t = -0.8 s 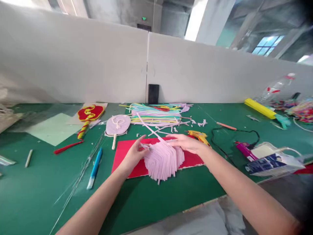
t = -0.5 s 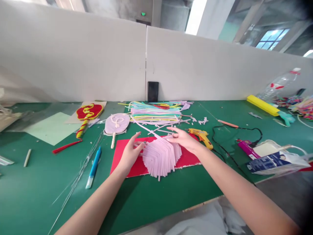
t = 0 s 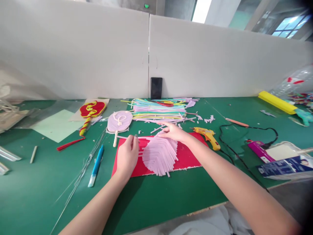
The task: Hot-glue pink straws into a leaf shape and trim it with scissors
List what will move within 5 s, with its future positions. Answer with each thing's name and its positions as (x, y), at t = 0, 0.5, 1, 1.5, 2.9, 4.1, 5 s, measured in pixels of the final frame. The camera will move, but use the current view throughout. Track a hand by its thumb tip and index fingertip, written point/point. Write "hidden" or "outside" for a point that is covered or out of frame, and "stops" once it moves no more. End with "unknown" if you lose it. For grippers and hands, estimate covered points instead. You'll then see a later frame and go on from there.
left hand: (136, 138)/(138, 147) (146, 143)/(147, 144) (142, 141)/(144, 142) (143, 141)/(144, 143) (144, 140)/(143, 144) (144, 139)/(146, 139) (163, 154)/(163, 142)
right hand: (159, 137)/(157, 124) (161, 132)/(164, 132) (161, 140)/(157, 139) (161, 141)/(157, 142) (160, 141)/(158, 142) (169, 133)/(166, 134) (205, 138)/(211, 138)

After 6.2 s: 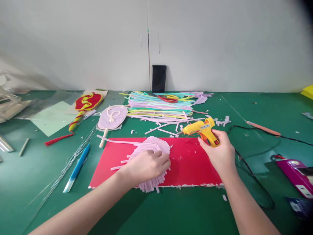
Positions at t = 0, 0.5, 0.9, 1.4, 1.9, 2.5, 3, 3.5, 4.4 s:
yellow hot glue gun: (203, 129) (190, 134) (183, 137) (181, 137) (180, 136) (181, 137) (183, 137) (184, 138) (185, 141)
left hand: (163, 160)/(163, 164) (160, 162)/(166, 159) (160, 162)/(166, 159) (162, 159)/(166, 157) (162, 159)/(166, 157) (162, 159)/(165, 157) (162, 160)/(166, 157) (162, 161)/(166, 158) (157, 161)/(164, 156)
right hand: (200, 138)/(209, 131) (189, 146)/(195, 138) (186, 146)/(189, 140) (184, 146)/(188, 141) (185, 146)/(187, 140) (185, 146)/(187, 140) (186, 146)/(188, 141) (188, 149)/(190, 142) (191, 150)/(191, 144)

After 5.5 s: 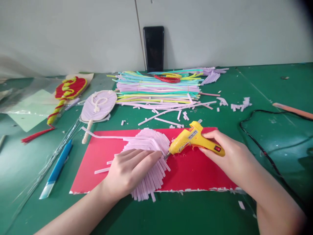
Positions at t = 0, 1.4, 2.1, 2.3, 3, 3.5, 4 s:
yellow hot glue gun: (194, 137) (217, 127) stops
left hand: (151, 159)/(159, 155) (145, 159)/(148, 144) (146, 159)/(150, 146) (145, 159)/(151, 146) (146, 159)/(152, 147) (147, 160)/(154, 150) (146, 161)/(153, 150)
right hand: (202, 145)/(203, 141) (170, 158)/(171, 161) (170, 159)/(166, 162) (170, 158)/(167, 161) (169, 160)/(162, 160) stops

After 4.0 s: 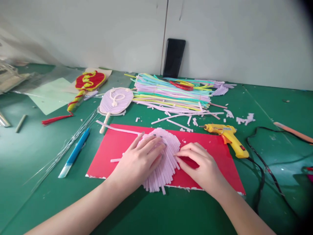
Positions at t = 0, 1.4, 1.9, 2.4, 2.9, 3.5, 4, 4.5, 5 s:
pink straw leaf: (161, 160) (157, 154) (157, 154) (157, 154) (156, 154) stops
left hand: (161, 155)/(167, 147) (165, 170)/(175, 156) (168, 170)/(173, 158) (170, 172)/(172, 158) (166, 172)/(172, 158) (167, 169)/(172, 158) (169, 168)/(170, 146) (171, 178)/(177, 154) (173, 179)/(177, 162)
right hand: (180, 158)/(176, 157) (183, 157)/(178, 157) (182, 158)/(177, 157) (182, 158)/(177, 158) (182, 158)/(176, 158) (181, 159)/(176, 159) (183, 157)/(179, 156) (189, 151)/(186, 149) (190, 148)/(187, 147)

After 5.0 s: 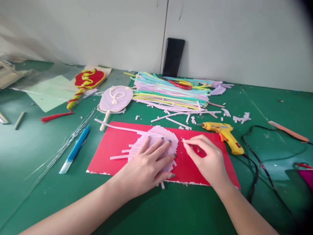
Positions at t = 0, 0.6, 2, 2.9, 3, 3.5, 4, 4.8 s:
pink straw leaf: (155, 153) (155, 157) (150, 160) (152, 153) (152, 153) (166, 145) (173, 122) (155, 123)
left hand: (171, 174)/(175, 158) (145, 134)/(148, 138) (131, 131)/(135, 132) (136, 134)/(140, 136) (138, 135)/(141, 137) (112, 123)/(116, 114) (145, 118)/(153, 123) (151, 130)/(155, 125)
right hand: (188, 145)/(185, 144) (185, 142)/(186, 147) (272, 106)/(268, 98) (163, 126)/(166, 121) (163, 127)/(165, 124) (175, 131)/(173, 123) (184, 121)/(183, 114) (168, 130)/(165, 123)

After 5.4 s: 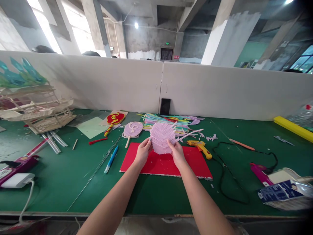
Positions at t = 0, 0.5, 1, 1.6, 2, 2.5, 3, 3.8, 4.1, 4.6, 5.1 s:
pink straw leaf: (162, 138) (162, 139) (164, 154) stops
right hand: (167, 140)/(167, 136) (162, 145)/(165, 138) (180, 151)/(182, 157) (159, 166)/(156, 159) (159, 165)/(155, 160) (159, 165)/(155, 160) (159, 165)/(154, 160) (163, 164)/(158, 154) (163, 164)/(157, 157) (165, 163)/(160, 154) (177, 154)/(172, 148)

